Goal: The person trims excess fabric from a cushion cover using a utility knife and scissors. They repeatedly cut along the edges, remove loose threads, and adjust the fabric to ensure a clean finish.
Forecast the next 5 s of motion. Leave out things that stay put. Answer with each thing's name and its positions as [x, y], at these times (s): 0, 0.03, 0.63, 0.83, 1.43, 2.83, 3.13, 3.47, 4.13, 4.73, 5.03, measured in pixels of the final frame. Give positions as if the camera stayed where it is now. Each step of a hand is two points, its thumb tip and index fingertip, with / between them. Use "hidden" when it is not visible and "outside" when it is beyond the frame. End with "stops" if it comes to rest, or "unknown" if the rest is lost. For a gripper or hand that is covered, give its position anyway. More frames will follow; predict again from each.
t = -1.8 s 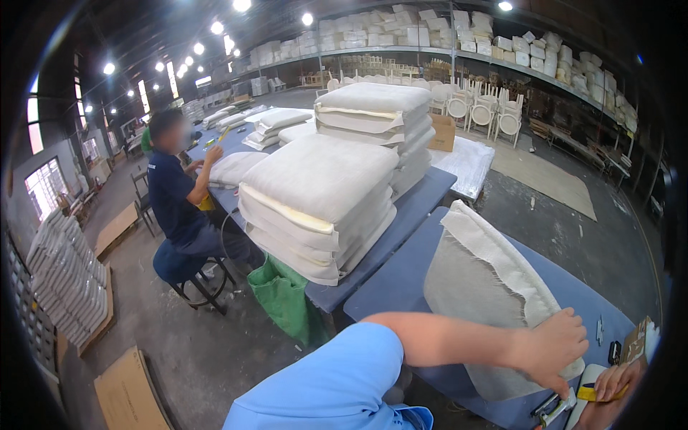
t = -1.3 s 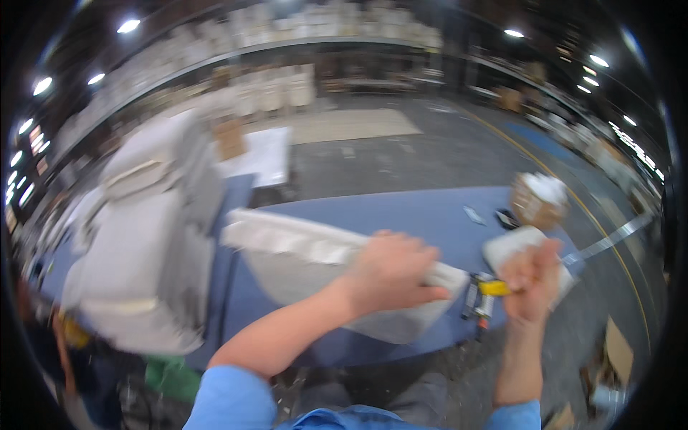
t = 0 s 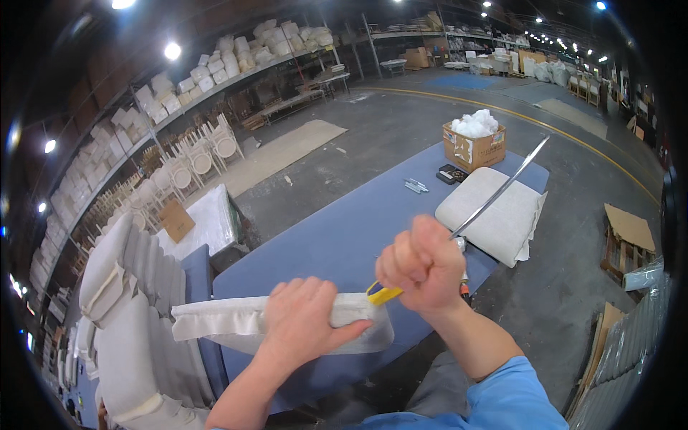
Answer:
light gray fabric-covered seat cushion: [282, 326] [282, 326] [293, 317] [290, 319] [292, 321] [274, 328] [275, 329] [275, 324] [277, 320] [276, 322] [275, 326]
yellow-handled screwdriver: [457, 231] [462, 228] [475, 236] [492, 243] [474, 212] [435, 219] [438, 235] [454, 227] [459, 222] [462, 208] [479, 208]
right hand: [448, 202]/[449, 249] [433, 210]/[439, 258] [458, 221]/[447, 256] [500, 212]/[485, 246] [464, 174]/[464, 211] [389, 216]/[406, 253] [384, 241]/[400, 266] [430, 220]/[435, 251] [410, 224]/[425, 249] [432, 192]/[436, 242] [463, 185]/[464, 229]

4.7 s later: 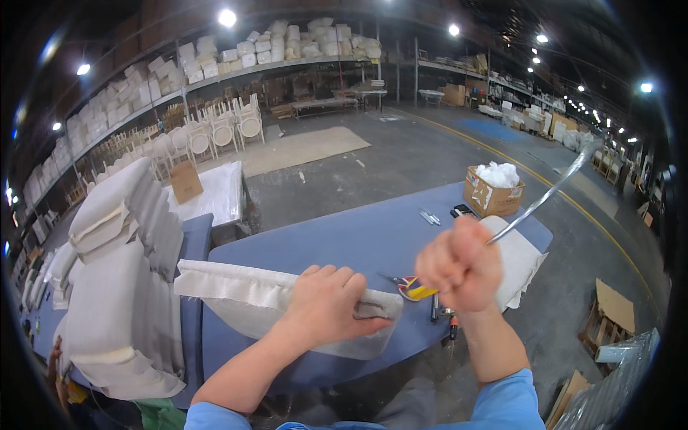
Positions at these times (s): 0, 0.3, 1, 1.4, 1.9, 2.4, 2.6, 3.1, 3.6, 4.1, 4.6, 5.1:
light gray fabric-covered seat cushion: [288, 305] [288, 309] [307, 307] [303, 302] [291, 300] [291, 302] [288, 306] [286, 310] [297, 312] [274, 327] [297, 335] [269, 321]
yellow-handled screwdriver: [495, 239] [502, 243] [495, 293] [487, 271] [464, 252] [500, 235] [482, 229] [470, 241] [451, 267] [382, 299] [386, 309] [386, 309]
left hand: [381, 323]/[350, 300] [379, 326]/[345, 302] [371, 314]/[340, 291] [376, 307]/[343, 282] [383, 299]/[350, 279] [385, 309]/[351, 287] [381, 316]/[346, 294] [379, 326]/[345, 301] [380, 326]/[361, 296] [381, 347]/[366, 329] [367, 360]/[358, 337] [370, 333]/[363, 307]
right hand: [477, 220]/[467, 261] [495, 222]/[486, 258] [491, 275]/[476, 295] [471, 259]/[458, 282] [425, 242]/[429, 265] [469, 213]/[463, 242] [472, 206]/[468, 240] [446, 230]/[445, 249] [429, 259]/[432, 278] [385, 316]/[389, 303] [412, 339]/[410, 325] [396, 337]/[396, 324]

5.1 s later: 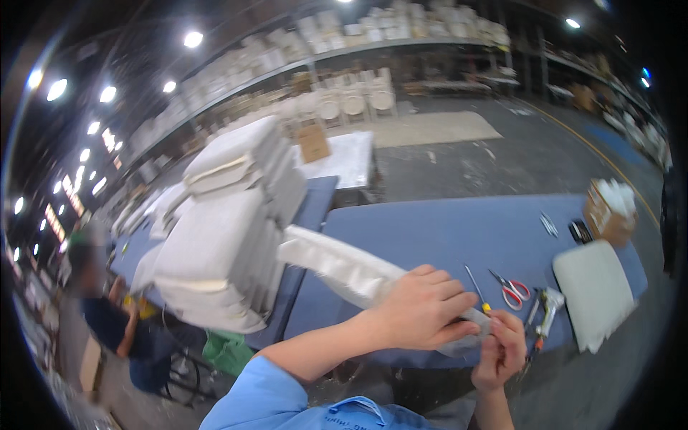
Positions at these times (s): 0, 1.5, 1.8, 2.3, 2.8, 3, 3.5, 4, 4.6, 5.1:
light gray fabric-covered seat cushion: [376, 288] [389, 292] [387, 292] [383, 292] [381, 288] [378, 278] [389, 274] [366, 281] [352, 295] [349, 299]
red-and-white-handled scissors: [510, 289] [510, 289] [510, 289] [510, 289] [510, 289] [510, 289] [513, 288] [527, 239] [302, 266] [292, 273]
left hand: [466, 325]/[469, 298] [283, 299]/[290, 287] [283, 301]/[289, 290] [280, 279]/[285, 282] [271, 275]/[279, 276] [288, 278]/[291, 269] [292, 261]/[298, 255] [304, 271]/[304, 260] [311, 278]/[310, 262] [311, 286]/[310, 269]
right hand: [487, 338]/[492, 324] [536, 227]/[522, 231] [525, 223]/[511, 228] [523, 220]/[510, 226] [515, 217]/[504, 224] [502, 214]/[493, 214] [510, 291]/[518, 281] [531, 250]/[531, 245] [346, 284]/[346, 249] [332, 289]/[331, 260]

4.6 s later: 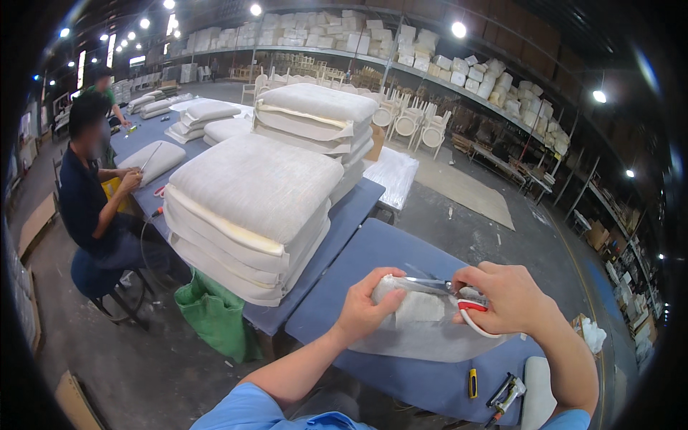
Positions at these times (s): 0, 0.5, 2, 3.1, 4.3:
red-and-white-handled scissors: [451, 292] [431, 293] [441, 290] [432, 291] [426, 300]
left hand: [401, 294]/[402, 276] [403, 303]/[403, 284] [399, 303]/[398, 287] [403, 317]/[404, 301] [405, 323]/[407, 302]
right hand: [457, 320]/[463, 288] [440, 318]/[440, 289] [449, 318]/[449, 288] [449, 313]/[440, 286] [453, 300]/[459, 286]

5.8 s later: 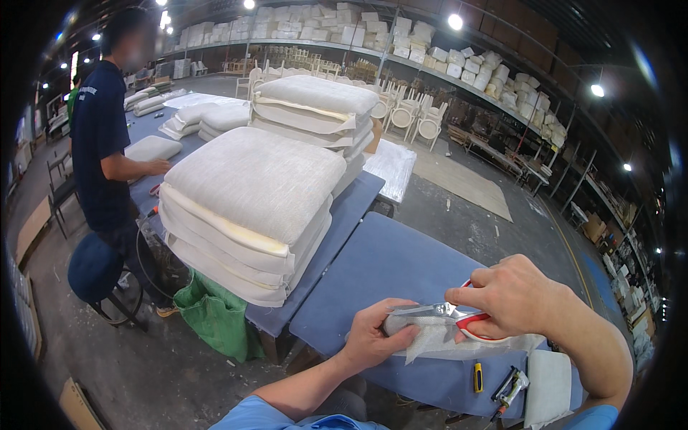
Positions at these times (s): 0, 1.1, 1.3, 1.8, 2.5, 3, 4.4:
light gray fabric-covered seat cushion: [454, 339] [463, 312] [464, 318] [464, 321] [461, 327] [454, 323] [387, 371]
red-and-white-handled scissors: [449, 312] [501, 381] [489, 370] stops
left hand: [415, 330]/[416, 308] [384, 280]/[393, 270] [386, 277]/[392, 278] [367, 243]/[374, 257] [371, 235]/[379, 227] [474, 310]/[481, 282] [285, 331]/[318, 332]
right hand: [465, 327]/[457, 299] [497, 377]/[507, 376] [481, 377]/[489, 374] [524, 330]/[503, 325] [532, 343]/[517, 336] [511, 356]/[503, 338] outside/[488, 421]

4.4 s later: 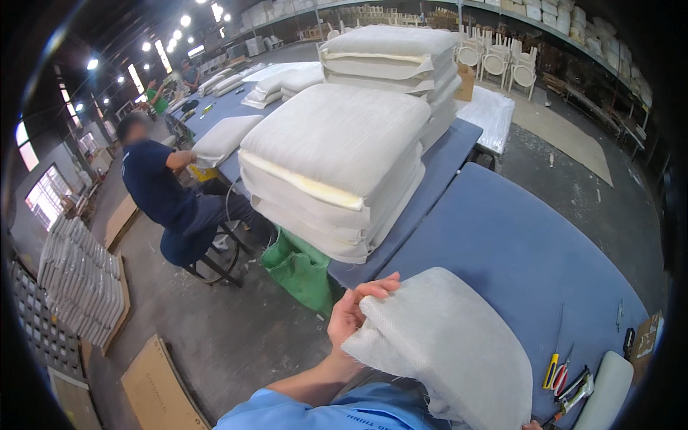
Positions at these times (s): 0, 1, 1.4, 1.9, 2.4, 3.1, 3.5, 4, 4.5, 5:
light gray fabric-covered seat cushion: [451, 349] [514, 332] [543, 292] [528, 299] [530, 300] [517, 290] [546, 323] [550, 326] [570, 351] [567, 346]
red-and-white-handled scissors: [562, 372] [562, 372] [562, 372] [562, 372] [562, 372] [562, 372] [562, 372] [562, 372] [562, 372] [566, 359]
left hand: [350, 291]/[384, 295] [401, 312]/[454, 285] [470, 408]/[494, 364] [577, 290]/[565, 284] [601, 305]/[586, 290] [583, 366]/[582, 362] [596, 364]/[597, 368] [583, 380]/[575, 373] [580, 382]/[575, 372] [588, 368]/[586, 356]
right hand: outside [615, 341]/[602, 312] [623, 225]/[601, 203] [526, 362]/[515, 346] [526, 370]/[547, 348] [497, 380]/[517, 355] [510, 381]/[541, 350] [507, 384]/[538, 351] [541, 366]/[549, 350] [555, 361]/[560, 362]

